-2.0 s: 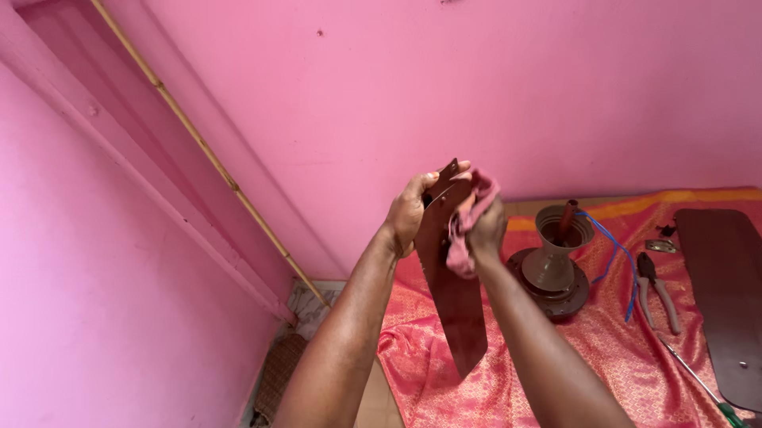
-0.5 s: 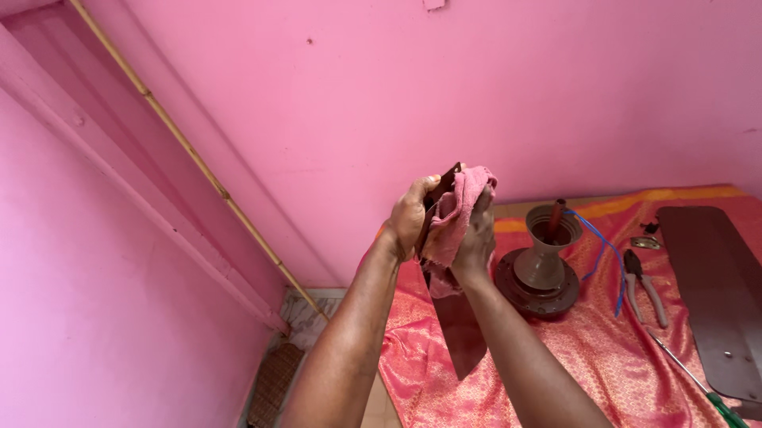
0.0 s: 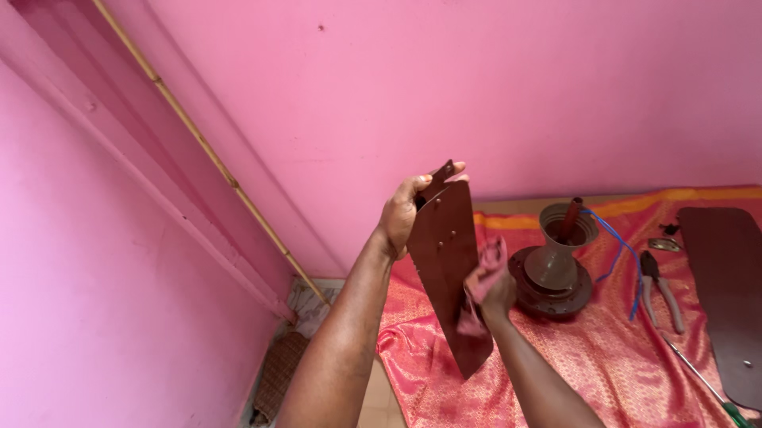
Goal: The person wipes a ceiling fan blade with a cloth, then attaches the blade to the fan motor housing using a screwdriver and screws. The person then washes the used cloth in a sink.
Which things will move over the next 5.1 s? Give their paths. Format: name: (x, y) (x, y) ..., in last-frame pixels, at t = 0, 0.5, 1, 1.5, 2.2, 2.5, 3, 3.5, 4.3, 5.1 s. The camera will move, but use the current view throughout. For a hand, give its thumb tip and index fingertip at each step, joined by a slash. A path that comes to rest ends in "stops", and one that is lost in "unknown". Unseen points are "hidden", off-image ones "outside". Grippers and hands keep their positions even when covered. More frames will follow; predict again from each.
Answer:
brown ceiling fan blade: (450, 267) (455, 268) (454, 273) (455, 274) (458, 269) (456, 264) (453, 270) (454, 259) (453, 272) (437, 234)
pink cleaning cloth: (481, 283) (503, 290) (511, 279) (520, 259) (491, 312) (489, 290) (485, 305) (492, 318) (529, 368) (440, 279)
left hand: (423, 178)/(458, 169) (423, 171)/(458, 165) (429, 173)/(463, 163) (445, 173)/(479, 164) (434, 168)/(467, 160) (433, 168)/(466, 159) (437, 169)/(468, 160) (426, 168)/(458, 160) (407, 172)/(439, 161) (415, 166)/(451, 161)
right hand: (487, 261)/(493, 250) (492, 288)/(504, 249) (468, 276)/(459, 237) (468, 256)/(463, 207) (476, 293)/(478, 278) (475, 262)/(483, 256) (469, 265)/(469, 239) (444, 306)/(444, 275) (512, 332)/(513, 323) (439, 255)/(462, 217)

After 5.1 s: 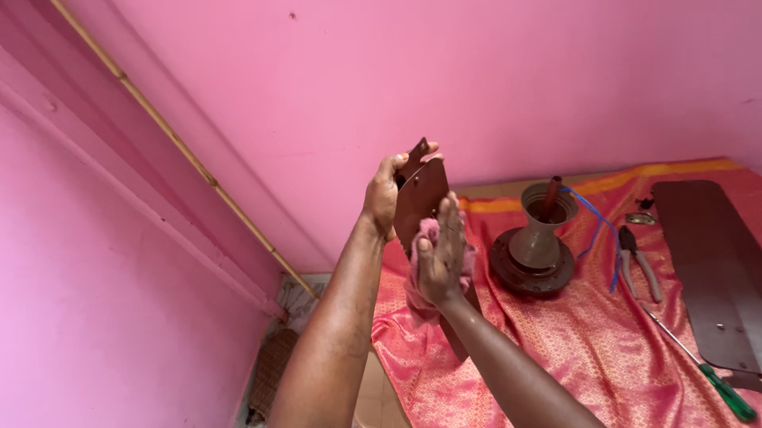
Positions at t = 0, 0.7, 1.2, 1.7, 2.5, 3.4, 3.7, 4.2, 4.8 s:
brown ceiling fan blade: (423, 220) (426, 239) (425, 237) (409, 247) (412, 249) (380, 227) (405, 228) (478, 224) (676, 223)
pink cleaning cloth: (429, 264) (464, 359) (456, 361) (465, 367) (489, 338) (506, 352) (506, 351) (490, 359) (496, 345)
left hand: (398, 153)/(434, 147) (380, 149)/(416, 142) (396, 205)/(399, 202) (376, 217)/(384, 216) (386, 221)/(385, 224) (295, 200)/(310, 210) (292, 216)/(301, 213) (351, 207)/(363, 201) (553, 169)/(529, 172)
right hand: (426, 241)/(447, 202) (475, 318)/(486, 305) (470, 318)/(477, 313) (480, 323)/(496, 315) (450, 339)/(459, 308) (485, 390)/(484, 364) (499, 385)/(498, 356) (525, 346)/(517, 329) (743, 269)/(749, 234)

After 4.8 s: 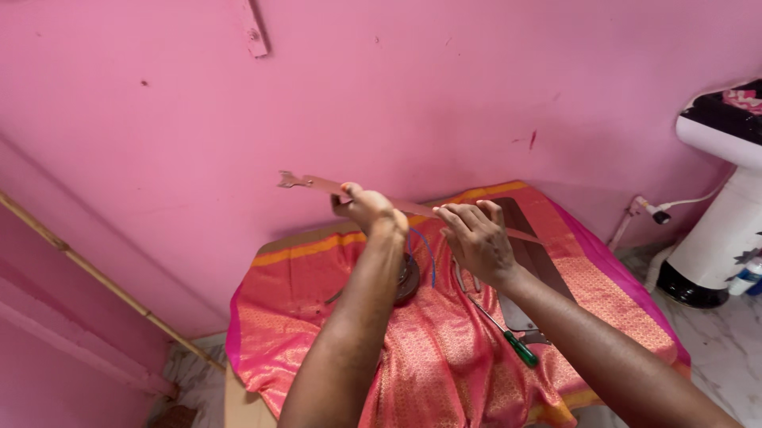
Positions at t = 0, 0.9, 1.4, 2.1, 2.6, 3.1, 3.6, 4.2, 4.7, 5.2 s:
brown ceiling fan blade: (417, 209) (486, 176) (480, 173) (499, 211) (504, 238) (499, 251) (504, 261) (500, 250) (504, 255) (495, 264)
pink cleaning cloth: (363, 334) (361, 318) stops
fan motor housing with blue wires: (404, 273) (404, 273) (392, 255) (392, 242) (388, 235) (388, 236) (394, 228) (388, 233) stops
left hand: (348, 187)/(343, 192) (401, 189)/(375, 172) (391, 217)/(383, 206) (374, 219)/(374, 204) (375, 214)/(378, 198) (377, 215)/(380, 204) (396, 203)/(397, 198) (425, 267)/(421, 262) (442, 267)/(436, 257) (453, 259)/(449, 251)
right hand: (444, 229)/(440, 208) (490, 156)/(490, 152) (472, 157)/(472, 155) (469, 207)/(471, 204) (472, 232)/(474, 233) (467, 242)/(469, 243) (472, 251)/(473, 253) (473, 252)/(477, 251) (479, 246)/(478, 244) (485, 233)/(480, 229)

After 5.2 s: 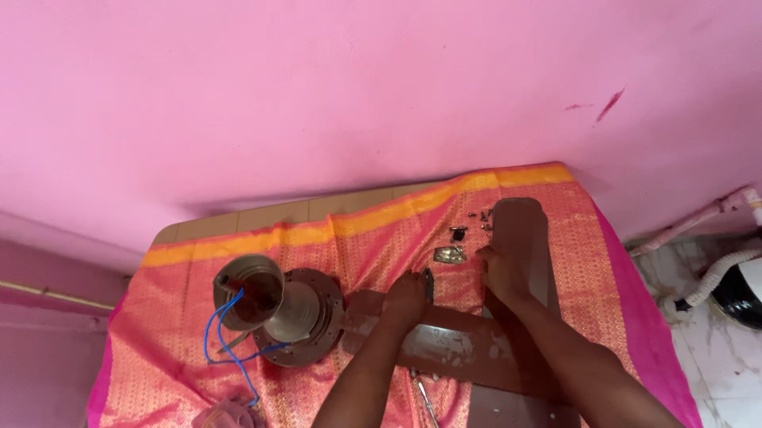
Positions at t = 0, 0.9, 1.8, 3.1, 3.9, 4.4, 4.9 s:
brown ceiling fan blade: (482, 350) (472, 348) (474, 346) (487, 333) (461, 336) stops
fan motor housing with blue wires: (286, 311) (286, 311) (286, 311) (286, 311) (286, 311) (286, 311) (299, 302)
small screw: (485, 218) hidden (490, 219) (389, 285) hidden hidden hidden
left hand: (425, 300)/(423, 283) (424, 291)/(419, 287) (428, 283)/(423, 281) (334, 343)/(331, 341) (342, 348)/(331, 331) (353, 341)/(331, 334) (351, 348)/(330, 328)
right hand: (485, 265)/(480, 256) (484, 216)/(481, 214) (486, 227)/(487, 223) (389, 288)/(386, 285) (377, 291)/(368, 288) (386, 300)/(372, 301) (391, 275)/(384, 274)

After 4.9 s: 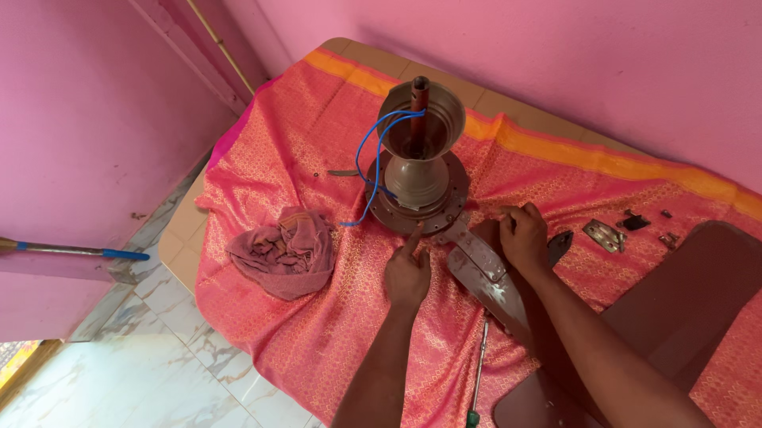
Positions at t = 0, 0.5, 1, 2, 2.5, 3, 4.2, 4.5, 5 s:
left hand: (426, 252)/(420, 222) (441, 242)/(423, 228) (447, 229)/(422, 228) stops
right hand: (506, 217)/(499, 211) (504, 207)/(499, 202) (495, 209)/(490, 205) (495, 208)/(492, 202) (468, 207)/(466, 194) (462, 209)/(457, 200) (452, 211)/(456, 199) stops

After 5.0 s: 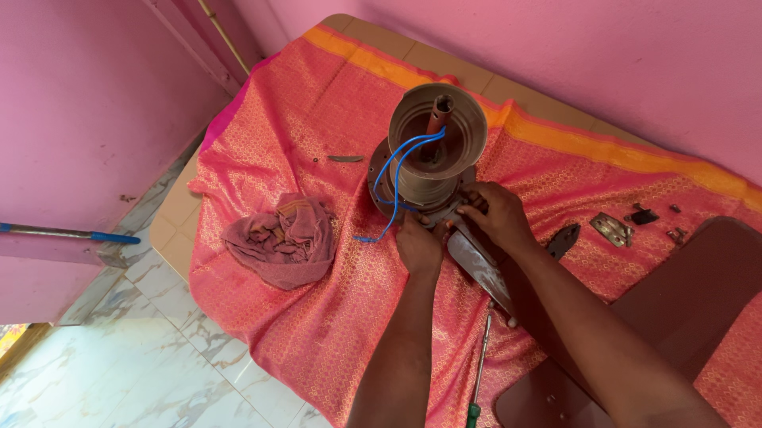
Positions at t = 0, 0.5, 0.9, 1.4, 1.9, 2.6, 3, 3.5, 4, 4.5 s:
left hand: (450, 224)/(423, 222) (450, 223)/(424, 221) (451, 223)/(424, 221) (451, 222)/(424, 220) (447, 225)/(428, 219) (447, 223)/(430, 219) (446, 224)/(430, 218) (411, 210)/(445, 203) (441, 215)/(456, 209) (458, 234)/(442, 241)
right hand: (462, 208)/(467, 192) (461, 202)/(466, 197) (457, 201)/(469, 197) (466, 201)/(466, 192) (471, 198)/(475, 190) (476, 200)/(473, 188) (489, 195)/(487, 186) (464, 234)/(462, 219) (471, 228)/(475, 219) (501, 205)/(500, 198)

